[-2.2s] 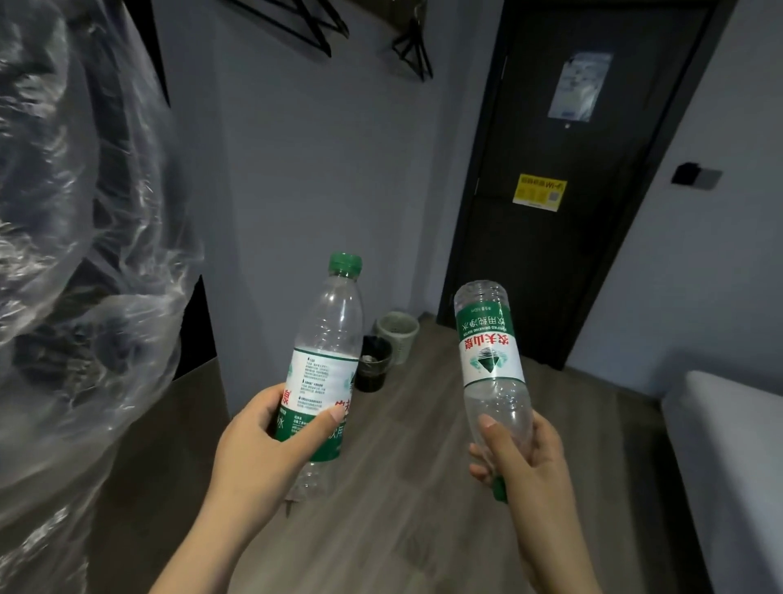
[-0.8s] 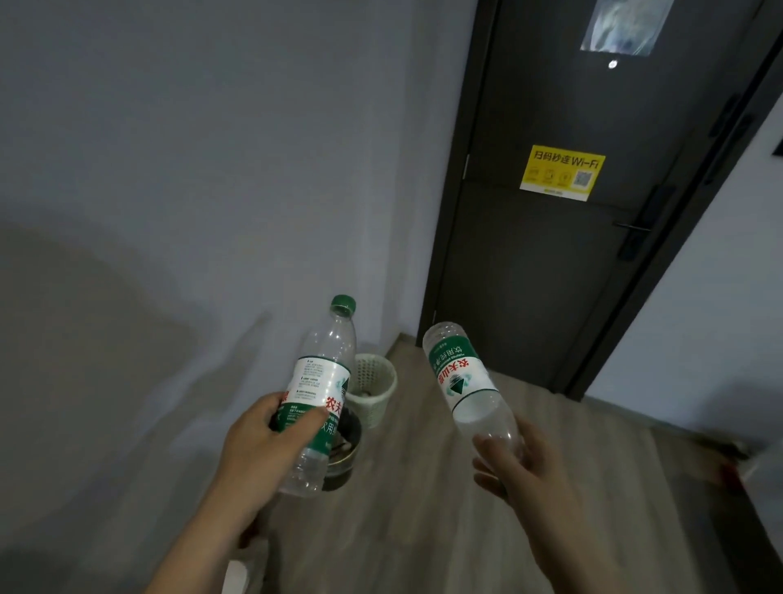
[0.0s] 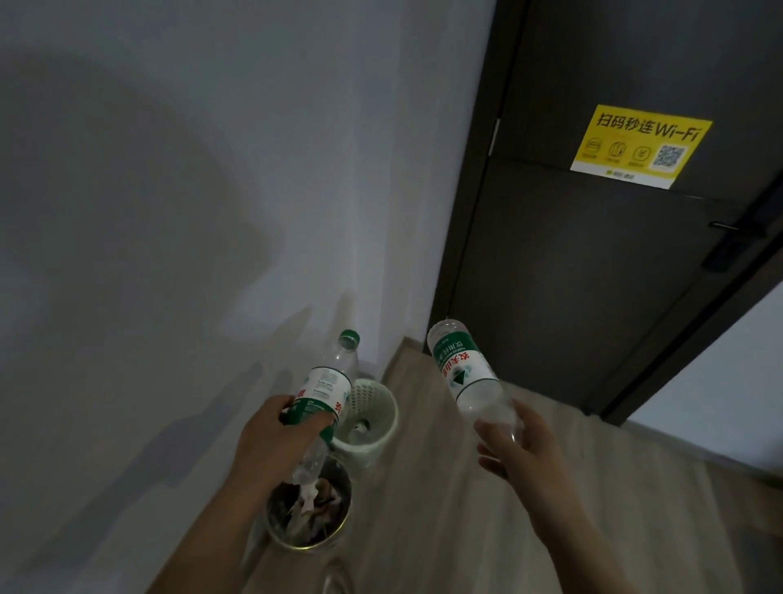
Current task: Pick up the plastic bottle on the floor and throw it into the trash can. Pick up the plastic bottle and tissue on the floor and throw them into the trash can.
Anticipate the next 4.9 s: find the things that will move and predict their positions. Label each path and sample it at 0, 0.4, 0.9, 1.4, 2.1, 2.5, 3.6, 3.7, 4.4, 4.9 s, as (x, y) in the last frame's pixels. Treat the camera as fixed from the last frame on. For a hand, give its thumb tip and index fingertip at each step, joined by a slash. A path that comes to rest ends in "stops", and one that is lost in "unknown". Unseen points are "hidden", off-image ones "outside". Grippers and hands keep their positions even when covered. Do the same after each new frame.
green-label plastic bottle: (324, 396) (340, 341) (358, 339) (367, 348) (351, 349) hidden hidden hidden hidden hidden
green-label plastic bottle: (472, 382) (432, 319) (436, 311) (423, 317) (371, 344) (356, 350) hidden hidden hidden hidden
left hand: (328, 412)/(309, 399) (342, 348)/(326, 342) (362, 344)/(345, 344) (364, 339)/(343, 336) (336, 358)/(322, 362) (326, 362)/(312, 368) outside outside unknown
right hand: (481, 422)/(493, 398) (437, 344)/(453, 330) (440, 327)/(457, 321) (426, 330)/(440, 325) (371, 348)/(383, 350) (362, 360)/(369, 359) outside outside unknown

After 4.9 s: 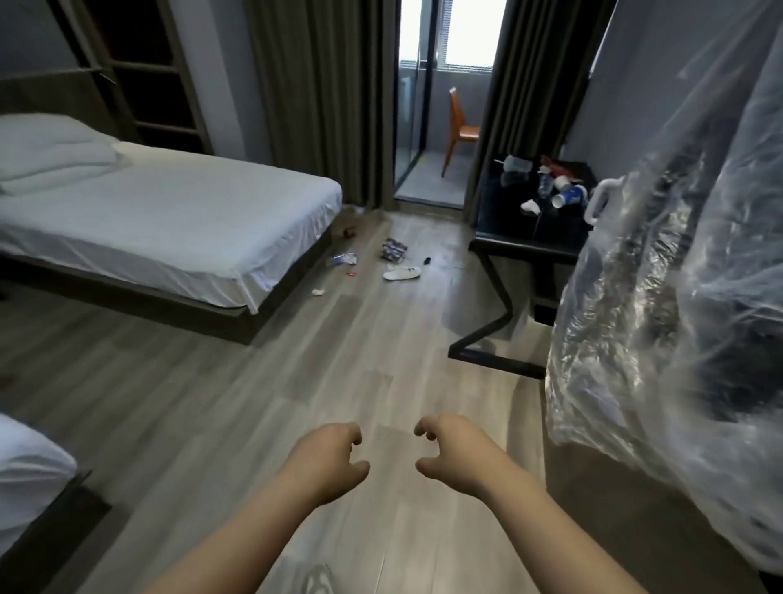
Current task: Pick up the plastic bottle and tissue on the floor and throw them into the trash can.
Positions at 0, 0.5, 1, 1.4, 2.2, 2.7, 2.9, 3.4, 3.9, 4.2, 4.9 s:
left hand: (368, 456)/(360, 433) (316, 309)/(315, 300) (314, 247)/(312, 246) (317, 215)/(315, 215) (307, 184)/(307, 185) (323, 172)/(322, 174) (326, 173)/(325, 175) (330, 180)/(328, 183) (336, 217)/(333, 220) (339, 247)/(336, 248) (333, 268)/(329, 268)
right hand: (420, 455)/(413, 422) (351, 316)/(352, 304) (342, 248)/(342, 243) (344, 212)/(344, 209) (334, 180)/(336, 180) (345, 169)/(346, 170) (348, 169)/(348, 171) (348, 178)/(350, 180) (354, 209)/(353, 210) (354, 241)/(353, 241) (347, 258)/(344, 252)

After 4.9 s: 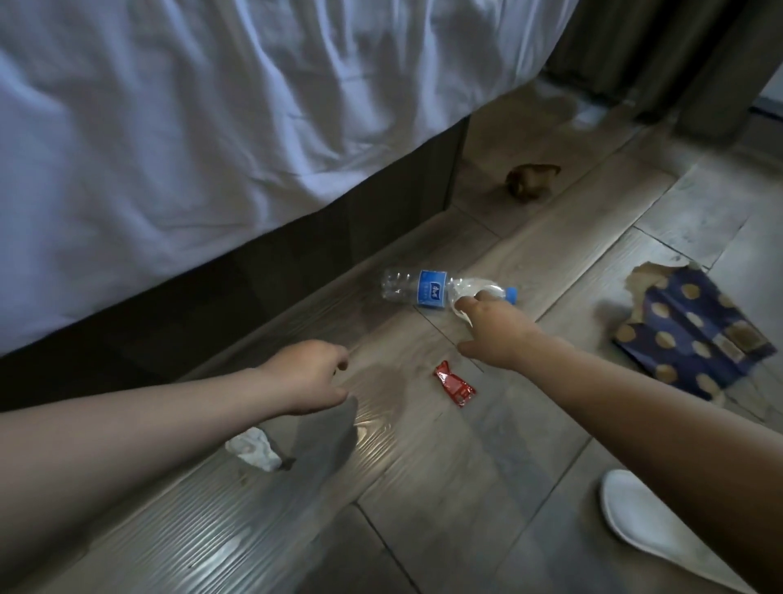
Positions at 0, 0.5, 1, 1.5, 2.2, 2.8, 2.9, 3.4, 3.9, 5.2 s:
blue-label plastic bottle: (445, 290) (443, 291) (426, 313) (422, 331) (459, 331) (530, 320) (534, 322) (545, 324) (557, 324) (557, 334)
small crumpled white tissue: (254, 448) (254, 448) (254, 448) (254, 448) (277, 483) (450, 407) (451, 407) (453, 401) (471, 324) hidden
red candy wrapper: (454, 383) (454, 383) (454, 383) (454, 383) (454, 383) (454, 383) (453, 383) (452, 385) hidden (461, 310)
large white tissue: (475, 295) (475, 295) (475, 295) (475, 295) (475, 295) (475, 295) (475, 295) (475, 295) (475, 295) (479, 315)
left hand: (353, 385)/(350, 362) (337, 390)/(335, 373) (301, 408)/(296, 395) (281, 467)/(280, 416) (309, 464)/(316, 431) (458, 392)/(457, 361) (455, 385)/(460, 351) (452, 395)/(457, 370) (476, 333)/(472, 317) (481, 330)/(463, 297)
right hand: (457, 343)/(456, 300) (450, 318)/(453, 269) (426, 328)/(442, 301) (417, 351)/(438, 319) (449, 354)/(478, 323) (522, 335)/(557, 320) (526, 337)/(562, 322) (540, 336)/(574, 323) (553, 334)/(587, 322) (553, 345)/(585, 330)

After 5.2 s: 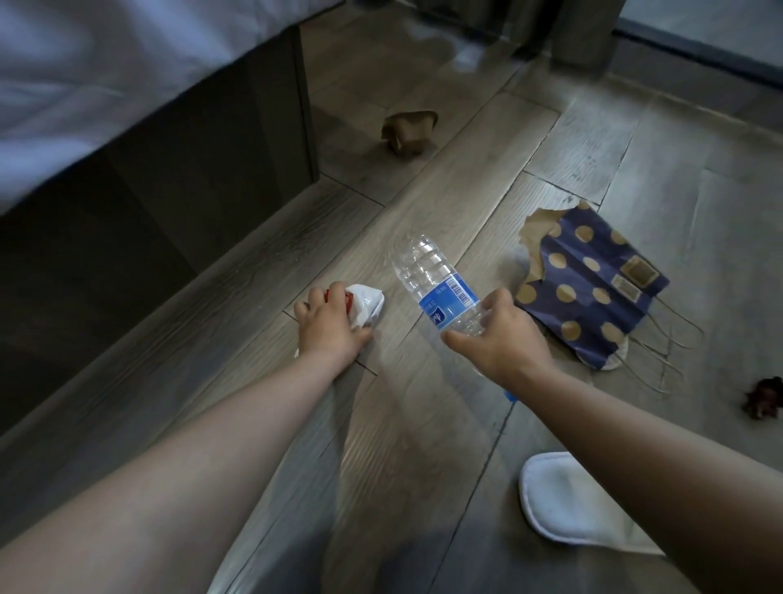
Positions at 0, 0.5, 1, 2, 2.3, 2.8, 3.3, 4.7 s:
blue-label plastic bottle: (454, 311) (448, 302) (485, 376) hidden hidden hidden hidden hidden
red candy wrapper: (347, 301) (310, 307) (200, 370) hidden hidden hidden hidden hidden
large white tissue: (365, 305) (334, 308) (224, 351) hidden hidden hidden hidden hidden
left hand: (368, 324)/(342, 287) (346, 329)/(314, 299) (255, 374)/(204, 338) unknown
right hand: (443, 330)/(479, 303) (433, 318)/(472, 296) (454, 370)/(518, 388) unknown

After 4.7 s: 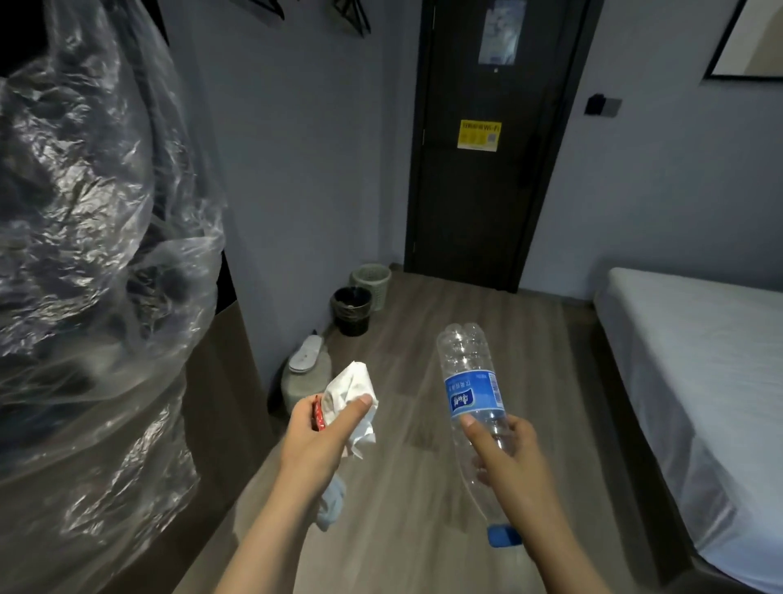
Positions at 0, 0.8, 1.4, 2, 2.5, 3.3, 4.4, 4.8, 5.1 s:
blue-label plastic bottle: (477, 420) (438, 250) (414, 214) (418, 193) (401, 188) (392, 203) (389, 246) (387, 253) (373, 255)
small crumpled white tissue: (329, 502) (363, 282) (355, 243) (371, 212) (361, 208) hidden hidden hidden hidden
red candy wrapper: (318, 413) (356, 249) (351, 220) (366, 195) (359, 197) (356, 204) hidden hidden hidden
large white tissue: (351, 400) (372, 246) (362, 218) (375, 194) (367, 196) (364, 204) (360, 263) stops
left hand: (367, 396)/(348, 397) (380, 242)/(370, 247) (370, 219)/(359, 220) (380, 191)/(370, 195) (371, 193)/(363, 198) (368, 199)/(357, 210) (365, 264)/(352, 264) (365, 269)/(360, 272) (364, 263)/(359, 264)
right hand: (462, 419)/(484, 416) (432, 245)/(442, 253) (409, 211)/(416, 216) (415, 188)/(423, 193) (397, 184)/(404, 190) (388, 200)/(394, 205) (384, 244)/(391, 248) (383, 252)/(390, 255) (376, 251)/(382, 253)

